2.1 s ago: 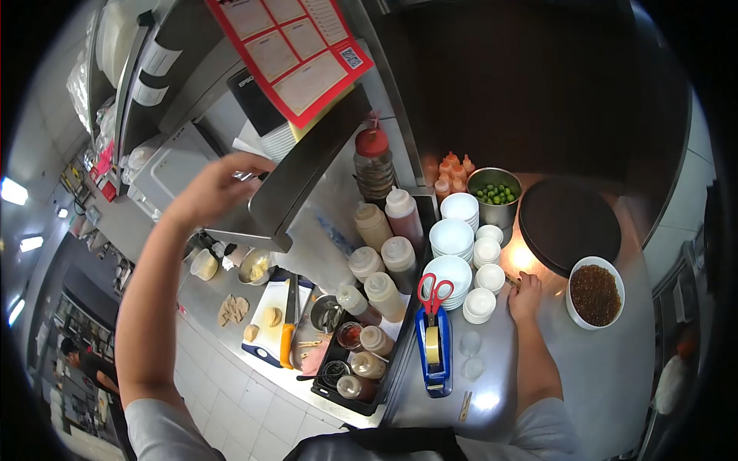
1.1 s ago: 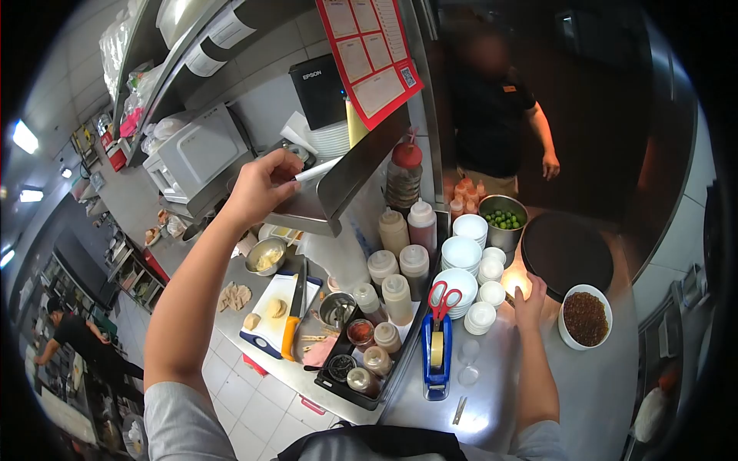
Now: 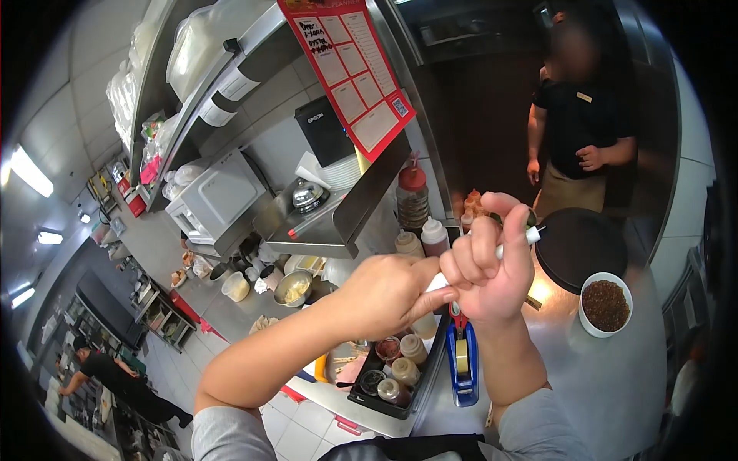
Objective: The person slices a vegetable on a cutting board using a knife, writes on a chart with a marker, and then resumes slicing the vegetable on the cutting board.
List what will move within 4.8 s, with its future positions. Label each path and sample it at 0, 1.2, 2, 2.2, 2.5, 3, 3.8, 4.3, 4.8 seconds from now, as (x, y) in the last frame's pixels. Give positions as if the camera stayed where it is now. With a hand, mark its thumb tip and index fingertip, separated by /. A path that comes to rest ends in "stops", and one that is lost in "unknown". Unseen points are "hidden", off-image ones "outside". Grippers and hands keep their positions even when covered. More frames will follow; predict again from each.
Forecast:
white marker pen: (490, 255) (364, 59) (354, 59) (353, 57) (362, 57) (364, 56) (371, 54) (364, 90) (276, 237)
white marker cap: (436, 284) hidden hidden hidden hidden hidden hidden (326, 151) (256, 264)
red laminated chart: (349, 71) (345, 82) (343, 88) (343, 88) (343, 87) (343, 87) (342, 86) (339, 68) (339, 68)
left hand: (453, 297)/(434, 283) (349, 124)/(341, 131) stops
right hand: (531, 214)/(491, 205) (358, 56)/(360, 49) (349, 57)/(339, 52) (349, 55)/(340, 50) (354, 55)/(347, 51) (356, 52)/(352, 49) (362, 50)/(358, 47) (352, 85)/(354, 93) (257, 238)/(270, 224)

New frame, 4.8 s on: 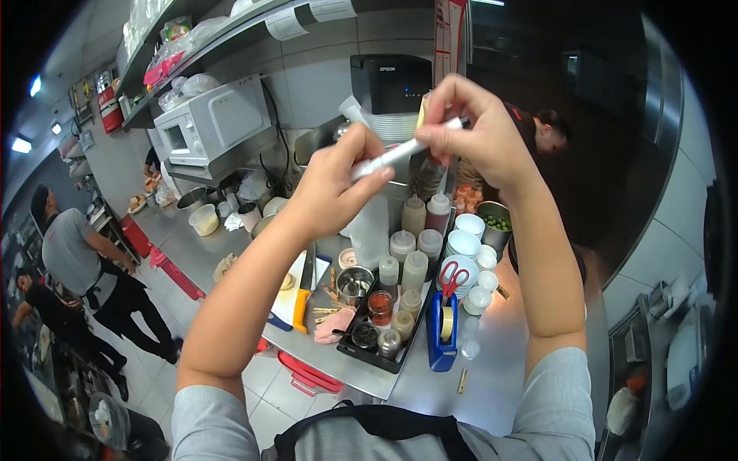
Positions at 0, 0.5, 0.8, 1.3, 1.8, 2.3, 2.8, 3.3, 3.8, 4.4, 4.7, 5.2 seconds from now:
white marker pen: (406, 149) (165, 284) (314, 116) (393, 155) stops
white marker cap: (364, 169) (143, 280) hidden hidden hidden hidden hidden hidden hidden hidden hidden hidden
long knife with orange handle: (306, 286) (306, 286) (306, 286) (306, 286) (307, 275) (283, 290) (270, 294) (261, 299) stops
left hand: (389, 177)/(372, 152) (103, 270)/(126, 213) (122, 260)/(125, 240) (232, 294)/(229, 280) (256, 296)/(258, 280) (262, 297)/(260, 286) (261, 287)/(259, 287) (257, 290)/(255, 289) stops
right hand: (416, 140)/(430, 134) (181, 289)/(180, 285) (315, 157)/(316, 150) (284, 221)/(287, 210) (293, 308)/(303, 285) (278, 321)/(284, 304) (274, 318)/(277, 307) (270, 326)/(273, 311) (266, 328)/(272, 313) (269, 322)/(273, 309) (269, 314)/(271, 304) (265, 318)/(271, 312)

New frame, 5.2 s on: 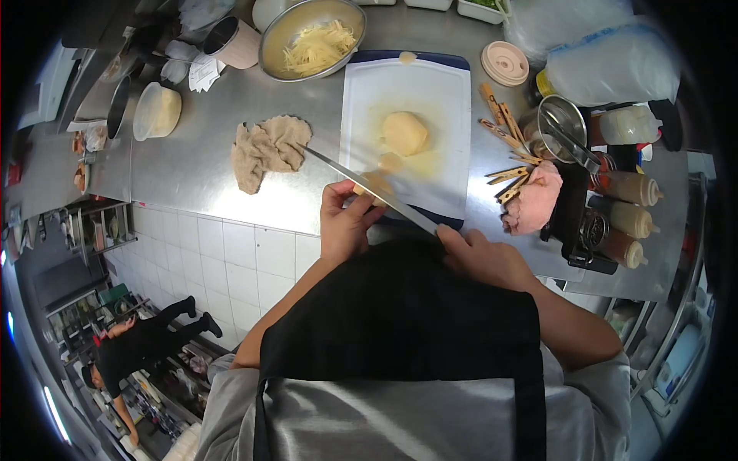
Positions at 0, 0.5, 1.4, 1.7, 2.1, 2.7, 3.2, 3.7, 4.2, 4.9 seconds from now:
long knife with orange handle: (386, 199) (395, 206) (408, 218) (407, 228) (411, 188) (407, 209) (411, 220) (410, 219) (394, 205) (387, 199)
right hand: (449, 261)/(446, 237) (456, 273)/(451, 246) (468, 286)/(472, 265) (471, 288)/(476, 270) (472, 253)/(475, 235) (474, 278)/(476, 255) (482, 290)/(483, 260) (481, 292)/(481, 260) (464, 276)/(464, 244) (455, 250)/(453, 234)

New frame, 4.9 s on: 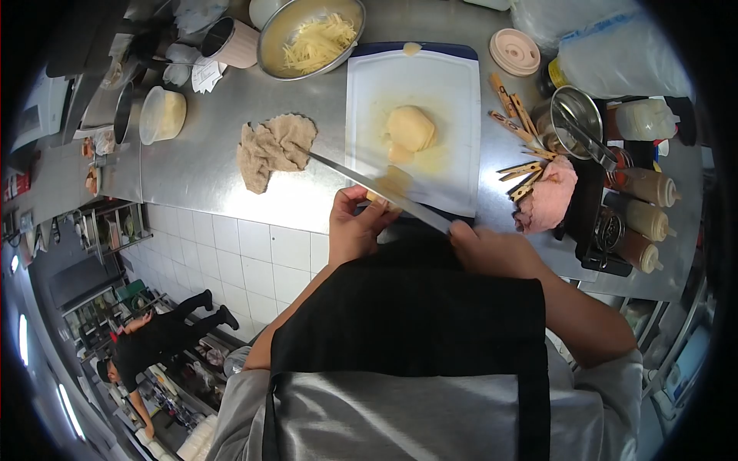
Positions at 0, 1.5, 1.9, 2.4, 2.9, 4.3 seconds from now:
long knife with orange handle: (394, 198) (403, 198) (405, 184) (417, 217) (410, 211) (416, 216)
right hand: (464, 252)/(462, 235) (470, 266)/(472, 243) (470, 243)/(472, 227) (485, 295)/(492, 271) (476, 288)/(480, 257) (481, 296)/(489, 271)

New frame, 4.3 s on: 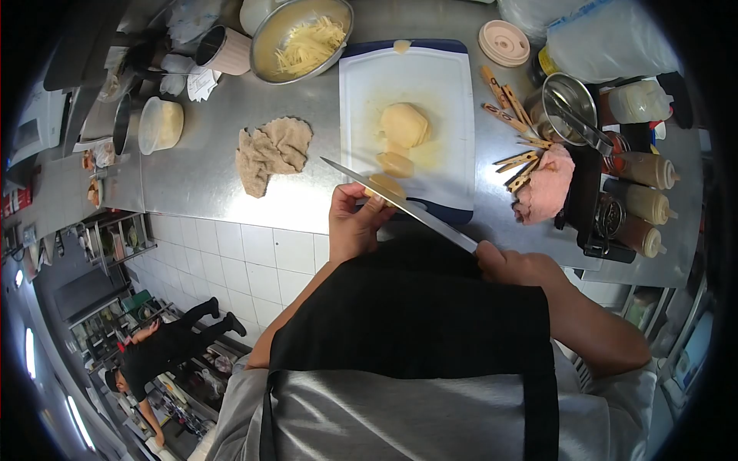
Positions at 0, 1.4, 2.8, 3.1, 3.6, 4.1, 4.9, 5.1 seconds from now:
long knife with orange handle: (413, 211) (410, 209) (387, 180) (407, 209) (410, 211) (395, 198) (399, 204) (415, 215)
right hand: (482, 288)/(489, 262) (480, 284)/(485, 261) (457, 229)/(453, 215) (481, 283)/(484, 259) (485, 288)/(488, 261) (467, 267)/(470, 242) (476, 268)/(478, 249) (490, 291)/(495, 267)

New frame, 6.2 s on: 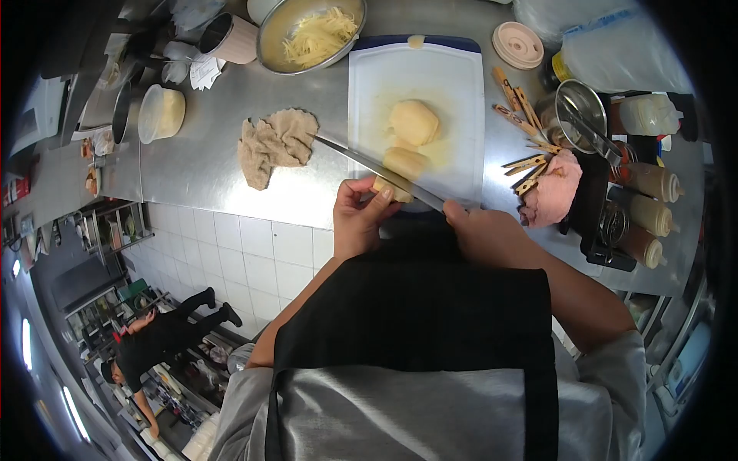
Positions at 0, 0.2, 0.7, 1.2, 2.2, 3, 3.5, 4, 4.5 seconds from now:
long knife with orange handle: (394, 179) (395, 178) (425, 217) (418, 212) (402, 192) (419, 211) (398, 189) (401, 177) (421, 217)
right hand: (463, 231)/(456, 215) (466, 230)/(461, 217) (499, 295)/(505, 275) (490, 290)/(494, 264) (472, 246)/(473, 231) (491, 290)/(496, 264) (468, 254)/(467, 231) (470, 227)/(466, 212) (493, 293)/(497, 268)

